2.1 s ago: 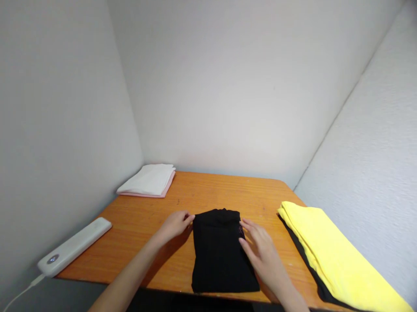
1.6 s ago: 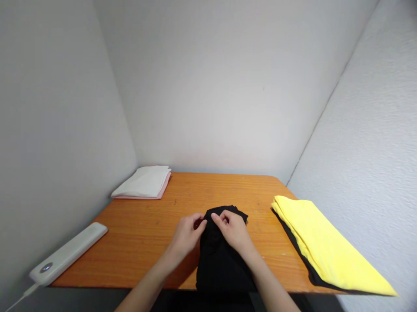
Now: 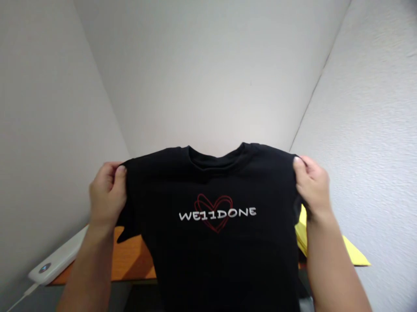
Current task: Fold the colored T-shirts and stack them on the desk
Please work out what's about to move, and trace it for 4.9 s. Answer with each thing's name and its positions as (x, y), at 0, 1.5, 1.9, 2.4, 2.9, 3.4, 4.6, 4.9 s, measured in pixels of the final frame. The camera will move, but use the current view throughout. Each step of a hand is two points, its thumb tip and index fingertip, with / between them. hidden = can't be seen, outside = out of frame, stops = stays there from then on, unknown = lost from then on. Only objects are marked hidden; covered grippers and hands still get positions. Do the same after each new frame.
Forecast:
black T-shirt with heart print: (215, 232) (209, 223) (213, 225) (208, 227) (207, 222) (209, 225) (199, 231) (197, 231)
left hand: (126, 169)/(130, 167) (197, 206)/(192, 196) (217, 216)/(212, 203) (216, 216)/(211, 203) (269, 272)/(261, 245) (264, 262)/(262, 257) (174, 265)/(176, 262) (174, 264)/(177, 261)
right hand: (295, 161)/(287, 164) (224, 201)/(228, 189) (201, 190)/(203, 183) (203, 189)/(204, 183) (237, 183)/(238, 184) (241, 184)/(244, 184) (188, 185)/(191, 182) (191, 186)/(193, 185)

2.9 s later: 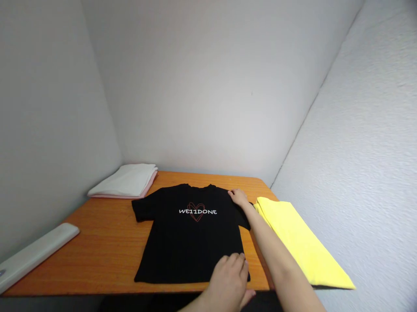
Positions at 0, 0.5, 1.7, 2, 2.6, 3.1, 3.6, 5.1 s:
black T-shirt with heart print: (194, 232) (196, 235) (185, 242) (182, 243) (177, 246) (178, 243) (182, 236) (183, 240)
left hand: (255, 295)/(249, 263) (251, 282)/(248, 278) (151, 281)/(155, 278) (152, 280)/(155, 277) (146, 288)/(151, 285) (134, 219)/(135, 223) (152, 203)/(147, 204) (178, 204)/(182, 204)
right hand: (229, 192)/(230, 193) (234, 193)/(237, 194) (178, 190)/(182, 186) (182, 192)/(184, 190) (150, 193)/(150, 196) (162, 218)/(171, 196) (161, 219)/(171, 195) (161, 259)/(166, 233)

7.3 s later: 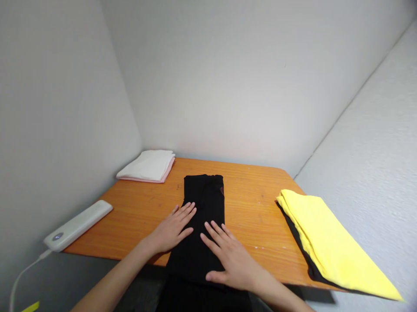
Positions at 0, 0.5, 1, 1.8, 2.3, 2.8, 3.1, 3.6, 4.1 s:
black T-shirt with heart print: (201, 225) (205, 235) (207, 250) (209, 246) (209, 237) (208, 238) (207, 244) (213, 235) (311, 255)
left hand: (192, 231)/(199, 212) (181, 287)/(191, 242) (176, 280)/(187, 277) (188, 230)/(184, 229) (202, 234)/(206, 214) (201, 236)/(205, 214) (190, 221)/(174, 208) unknown
right hand: (209, 284)/(202, 237) (243, 278)/(217, 254) (243, 279)/(229, 279) (229, 229)/(235, 238) (207, 243)/(210, 219) (208, 244)/(211, 220) (227, 242)/(235, 234) (234, 254)/(236, 254) (342, 253)/(341, 252)

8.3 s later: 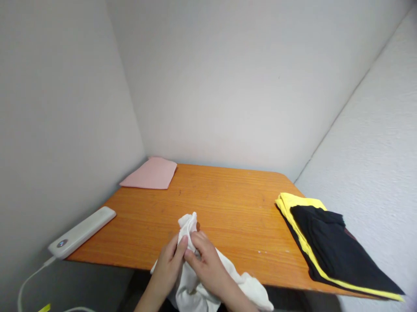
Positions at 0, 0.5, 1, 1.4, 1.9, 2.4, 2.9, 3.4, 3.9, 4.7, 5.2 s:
white T-shirt: (202, 277) (205, 258) (243, 243) (215, 231) (218, 224) (215, 220) (215, 217) (215, 228) (216, 226) (216, 224) (216, 219)
left hand: (188, 238)/(193, 232) (155, 244)/(162, 229) (121, 150)/(123, 146) (195, 184)/(195, 177) (193, 189)/(193, 184) (175, 176)/(173, 176) (187, 178)/(187, 175) (189, 183)/(189, 176) (212, 198)/(210, 189) (193, 195)/(190, 186) (212, 231)/(215, 216)
right hand: (184, 249)/(186, 255) (271, 240)/(260, 231) unknown

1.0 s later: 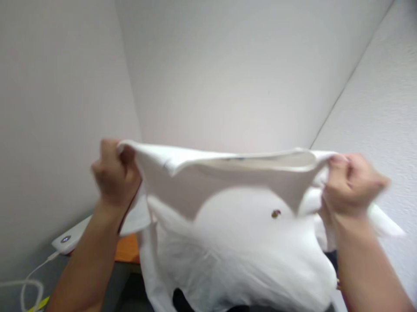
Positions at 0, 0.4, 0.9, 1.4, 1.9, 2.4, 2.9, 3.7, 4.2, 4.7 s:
white T-shirt: (235, 230) (212, 230) (215, 224) (212, 221) (212, 218) (211, 228) (212, 226) (212, 224) (212, 218) (212, 223)
left hand: (135, 148)/(134, 146) (194, 184)/(194, 179) (192, 190)/(191, 186) (174, 178)/(173, 178) (185, 179)/(185, 177) (188, 184)/(188, 178) (209, 199)/(207, 190) (191, 196)/(188, 187) (208, 229)/(211, 215) (190, 226)/(186, 210)

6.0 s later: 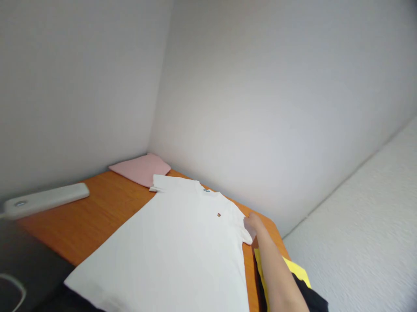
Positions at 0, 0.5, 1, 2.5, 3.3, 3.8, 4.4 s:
white T-shirt: hidden (186, 251) (187, 256) (165, 264) (175, 254) (179, 244) (183, 236)

